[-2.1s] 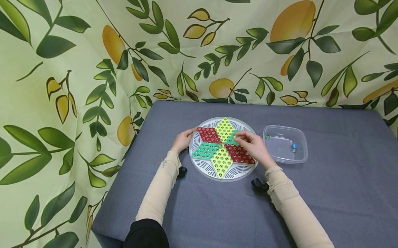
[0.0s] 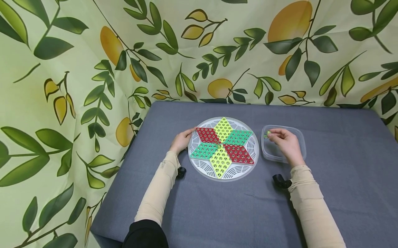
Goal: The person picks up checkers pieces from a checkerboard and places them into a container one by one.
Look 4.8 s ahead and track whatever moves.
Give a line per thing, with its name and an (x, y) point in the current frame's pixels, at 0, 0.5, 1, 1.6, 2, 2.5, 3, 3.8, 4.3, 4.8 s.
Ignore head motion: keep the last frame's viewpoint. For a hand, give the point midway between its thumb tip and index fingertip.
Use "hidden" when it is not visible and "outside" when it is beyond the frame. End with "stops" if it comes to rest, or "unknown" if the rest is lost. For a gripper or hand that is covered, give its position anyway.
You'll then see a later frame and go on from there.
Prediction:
green glass marble: (269, 133) (269, 134) (269, 137) hidden hidden hidden hidden (289, 140) stops
right hand: (272, 133) (273, 134) (274, 135) (274, 133) (274, 133) (275, 131) (268, 128) (234, 135) (223, 143) (221, 145)

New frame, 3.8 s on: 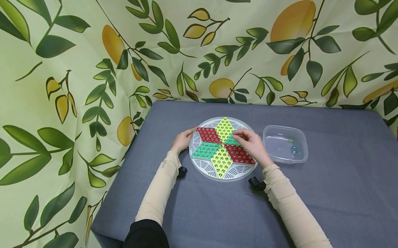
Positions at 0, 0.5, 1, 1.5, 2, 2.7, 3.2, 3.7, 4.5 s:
yellow-green glass marble: (220, 147) (220, 147) (220, 147) (220, 146) (220, 146) (221, 145) (223, 144) (226, 141) (236, 137)
right hand: (235, 135) (224, 143) (223, 145) (222, 147) (222, 147) (222, 145) (225, 144) (228, 141) (239, 137)

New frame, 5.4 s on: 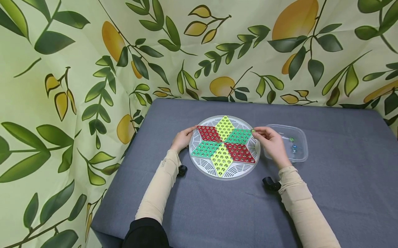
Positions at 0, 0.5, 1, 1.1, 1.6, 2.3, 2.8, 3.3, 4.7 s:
yellow-green glass marble: (252, 131) (261, 131) (267, 130) (267, 130) (269, 131) (270, 133) (268, 134) stops
right hand: (256, 132) (264, 130) (270, 130) (270, 130) (272, 132) (274, 133) (274, 132) (276, 131) (272, 127)

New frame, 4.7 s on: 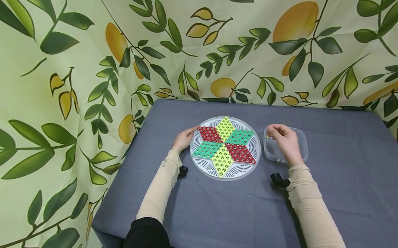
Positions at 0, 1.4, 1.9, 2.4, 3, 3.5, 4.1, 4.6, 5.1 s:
right hand: (272, 127) (230, 137) (223, 140) (222, 142) (220, 141) (219, 142) (220, 143) (223, 141) (229, 139)

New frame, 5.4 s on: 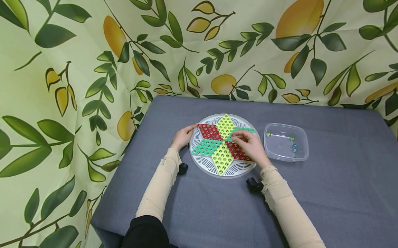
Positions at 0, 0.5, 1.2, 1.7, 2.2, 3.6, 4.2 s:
dark glass marble: (232, 136) (241, 133) (255, 130) (265, 131) (272, 131) (271, 135) hidden
right hand: (234, 136) (244, 134) (258, 130) (269, 131) (276, 131) stops

